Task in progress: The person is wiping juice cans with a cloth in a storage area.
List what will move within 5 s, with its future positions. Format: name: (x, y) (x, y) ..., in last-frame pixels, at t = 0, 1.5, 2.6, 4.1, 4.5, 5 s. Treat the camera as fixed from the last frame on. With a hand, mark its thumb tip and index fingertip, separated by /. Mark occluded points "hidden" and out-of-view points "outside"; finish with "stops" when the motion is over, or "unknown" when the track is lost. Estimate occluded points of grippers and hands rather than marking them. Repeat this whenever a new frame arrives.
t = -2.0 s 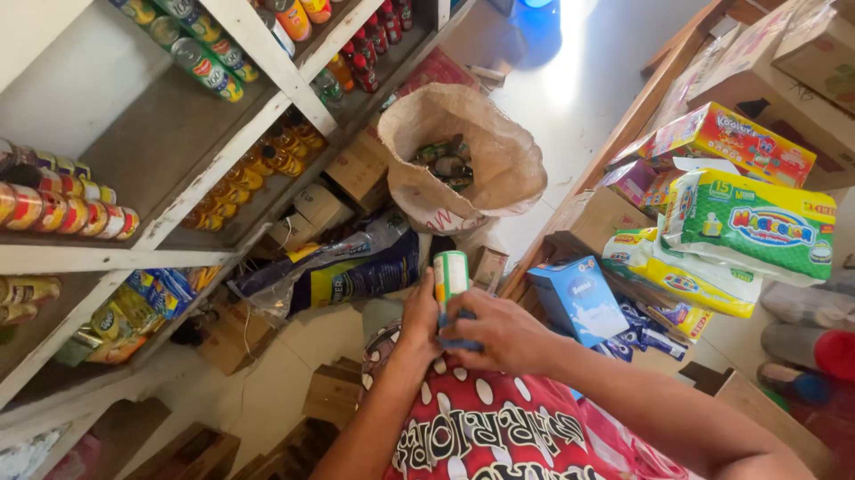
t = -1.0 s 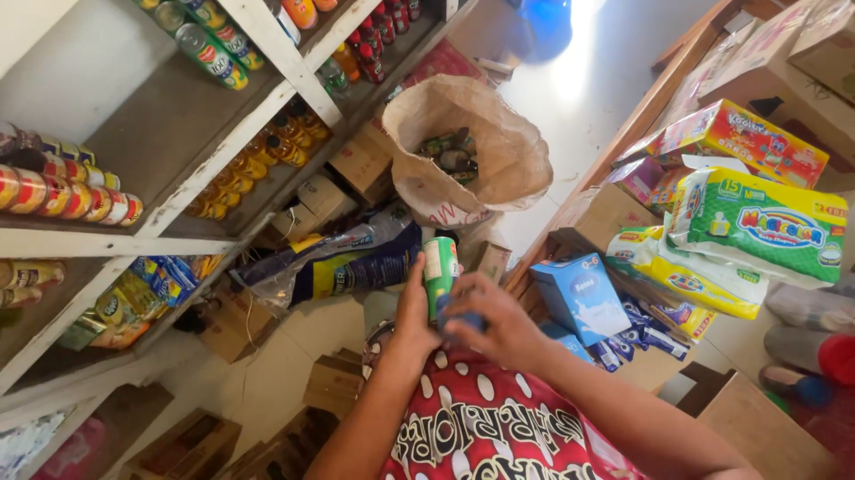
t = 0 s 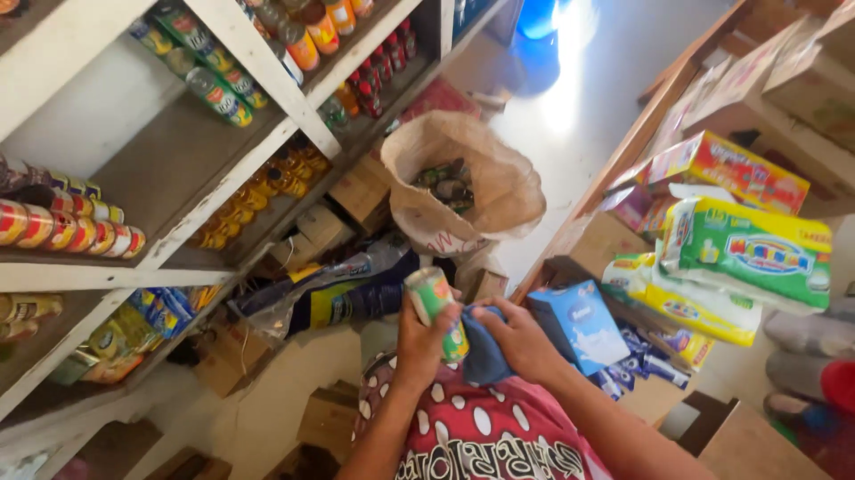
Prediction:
green Del Monte juice can: (438, 315) (468, 314) (458, 324) (463, 335) (467, 323) (471, 318)
blue cloth: (484, 347) (497, 306) (497, 302) (509, 337) (505, 323) (505, 313)
left hand: (457, 306)/(438, 283) (478, 334)/(472, 286) (481, 342)/(474, 298) (490, 344)/(482, 307) (474, 347)/(474, 287) (475, 342)/(478, 287)
right hand: (474, 314)/(470, 314) (485, 301)/(484, 286) (500, 287)/(507, 288) (483, 313)/(477, 296) (489, 323)/(487, 305) (501, 322)/(500, 308)

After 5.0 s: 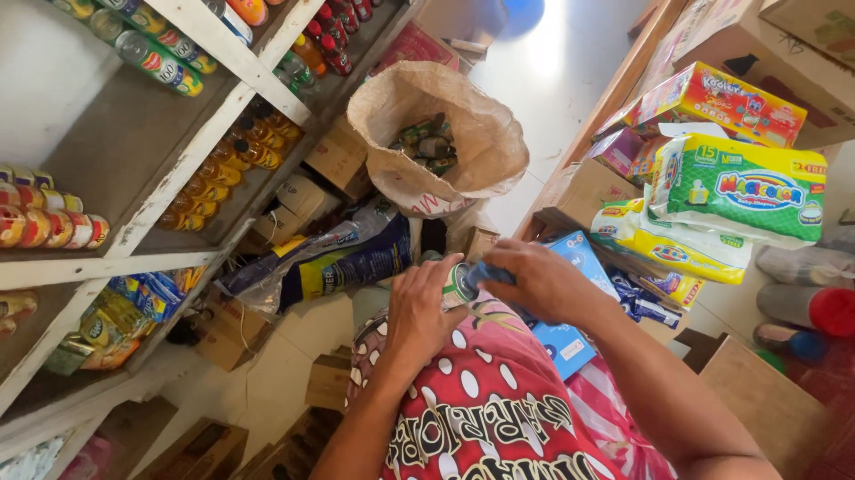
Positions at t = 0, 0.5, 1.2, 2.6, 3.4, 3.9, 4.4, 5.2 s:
green Del Monte juice can: (457, 285) (452, 280) (446, 281) (450, 285) (450, 283) (450, 283) (459, 285) (436, 280)
blue cloth: (490, 277) (478, 271) (473, 275) (473, 251) (485, 285) (483, 280) (484, 264) (512, 306)
left hand: (463, 309)/(462, 252) (468, 306)/(461, 253) (460, 306)/(454, 253) (461, 311)/(454, 258) (461, 310)/(458, 255) (461, 309)/(456, 257) (469, 308)/(463, 257) (458, 263)/(432, 254)
right hand: (487, 288)/(485, 272) (469, 282)/(476, 267) (466, 286)/(477, 273) (468, 264)/(472, 248) (480, 297)/(482, 282) (476, 294)/(479, 278) (478, 278)/(486, 264) (486, 302)/(476, 288)

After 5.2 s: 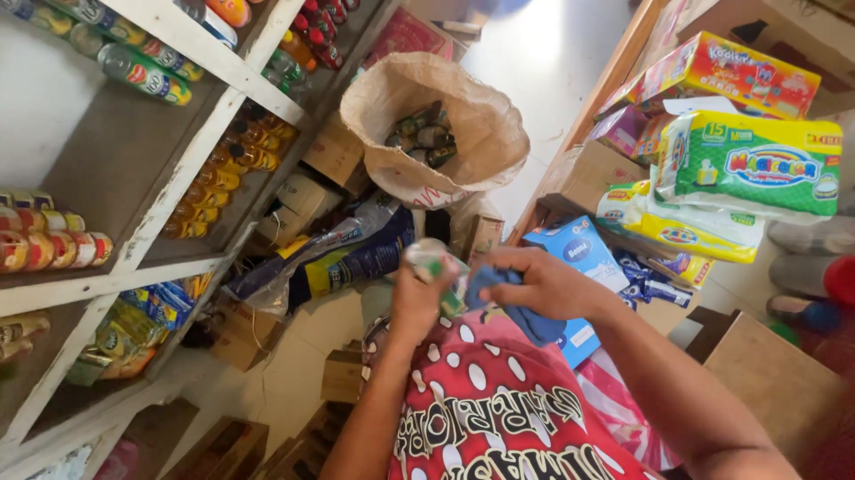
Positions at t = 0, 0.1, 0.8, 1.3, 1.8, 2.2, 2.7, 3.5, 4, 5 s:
green Del Monte juice can: (438, 276) (421, 271) (407, 276) (400, 281) (402, 279) (394, 276) (387, 275) (392, 278) (436, 294) (400, 274)
blue cloth: (514, 301) (503, 271) (447, 274) (449, 313) (436, 263) (445, 274) (449, 297) (441, 301) (430, 274) (425, 291)
left hand: (459, 258)/(433, 250) (401, 247)/(433, 247) (381, 258)/(403, 261) (370, 260)/(396, 263) (372, 262)/(390, 266) (370, 258)/(388, 264) (360, 258)/(381, 262) (374, 257)/(392, 262) (390, 261)/(423, 257) (369, 258)/(410, 257)
right hand: (488, 298)/(477, 284) (489, 279)/(484, 252) (444, 287)/(446, 269) (447, 326)/(445, 308) (436, 280)/(427, 263) (449, 297)/(441, 276) (442, 308)/(438, 290) (428, 310)/(427, 299) (425, 283)/(425, 266) (409, 300)/(409, 288)

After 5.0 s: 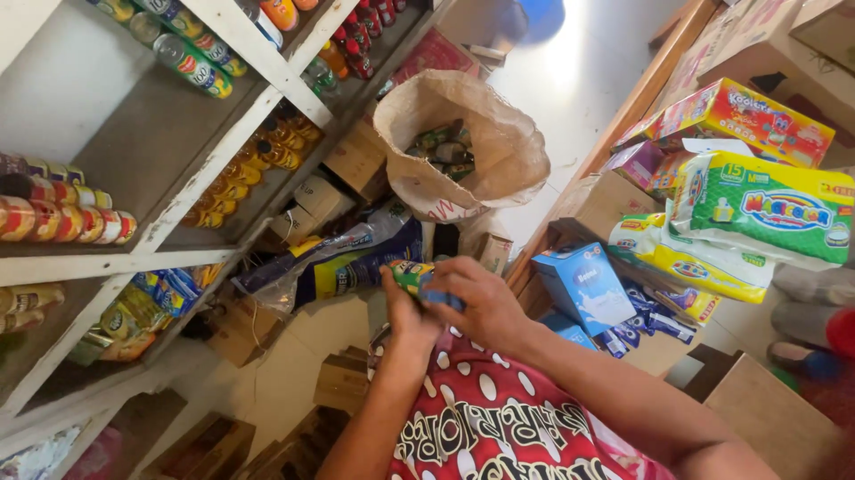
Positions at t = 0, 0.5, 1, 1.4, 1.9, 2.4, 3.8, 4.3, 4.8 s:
green Del Monte juice can: (413, 279) (410, 284) (443, 277) (441, 285) (376, 255) (102, 70) outside stops
blue cloth: (442, 296) (441, 282) (475, 277) (511, 268) (521, 315) (544, 305) (559, 334) (558, 336) (574, 338)
left hand: (383, 260)/(423, 263) (376, 266)/(409, 266) (474, 289)/(446, 249) (430, 264)/(434, 255) (371, 251)/(389, 241) (159, 91)/(126, 76) (187, 80)/(164, 60) unknown
right hand: (427, 304)/(427, 292) (436, 292)/(434, 280) (457, 290)/(455, 270) (491, 257)/(493, 251) (521, 280)/(513, 283) (540, 275)/(537, 281) (555, 317)/(557, 330) (548, 316)/(546, 324) (559, 313)/(560, 315)

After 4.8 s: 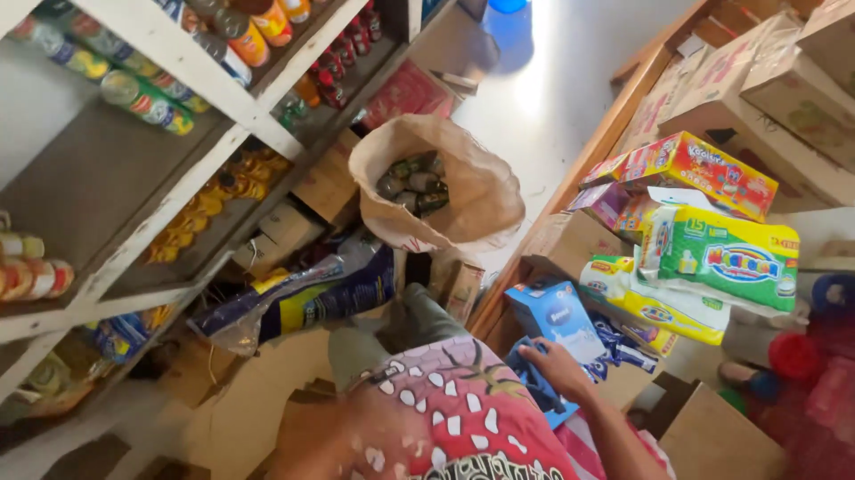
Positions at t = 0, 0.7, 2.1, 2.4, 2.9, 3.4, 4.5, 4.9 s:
blue cloth: (537, 373) (419, 234) (358, 250) (410, 260) (443, 234) (416, 292) (427, 338) (411, 334)
green Del Monte juice can: hidden hidden hidden (366, 296) (412, 324) (423, 306) (412, 299) (410, 296)
right hand: (524, 350)/(525, 350) (397, 205)/(407, 212) (365, 250)/(355, 222) (398, 299)/(384, 255) (479, 205)/(455, 190) (419, 301)/(424, 286) (425, 355)/(411, 337) (409, 365)/(401, 339)

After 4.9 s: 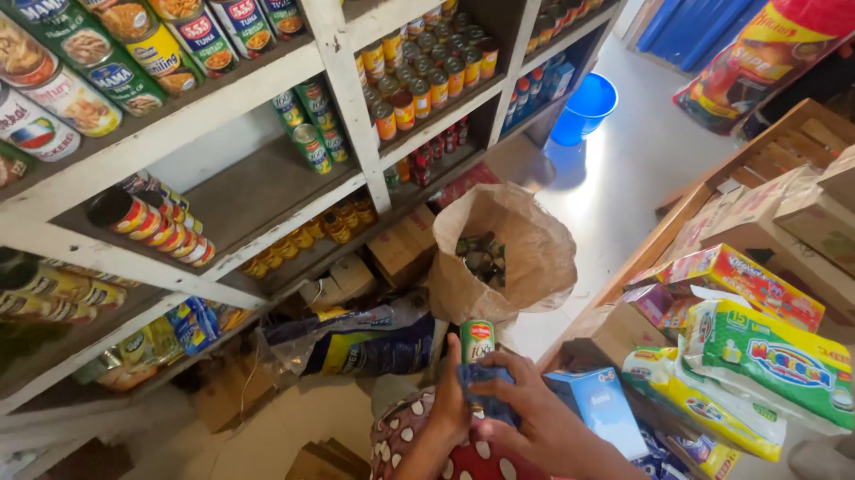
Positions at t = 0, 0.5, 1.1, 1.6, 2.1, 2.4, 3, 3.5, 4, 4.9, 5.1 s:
blue cloth: (486, 389) (497, 347) (483, 404) (485, 387) (489, 409) (536, 315) (513, 363) (529, 318) (500, 345) (516, 411) (498, 411)
green Del Monte juice can: (478, 357) (487, 374) (479, 365) (470, 365) (477, 368) (496, 391) (491, 384) (487, 377) (490, 379) (474, 368) (470, 361)
left hand: (449, 341)/(488, 348) (455, 347)/(492, 364) (440, 349)/(489, 366) (432, 337)/(479, 349) (441, 346)/(486, 353) (454, 355)/(506, 374) (447, 349)/(500, 380) (470, 355)/(488, 361) (487, 380)/(497, 354) (450, 348)/(485, 351) (451, 347)/(479, 345)
right hand: (483, 419)/(476, 393) (491, 357)/(493, 344) (479, 414)/(478, 402) (478, 398)/(478, 382) (476, 417)/(480, 405) (530, 316)/(537, 307) (493, 374)/(500, 365) (550, 322)/(529, 287) (494, 363)/(494, 334) (504, 393)/(511, 367) (500, 403)/(503, 371)

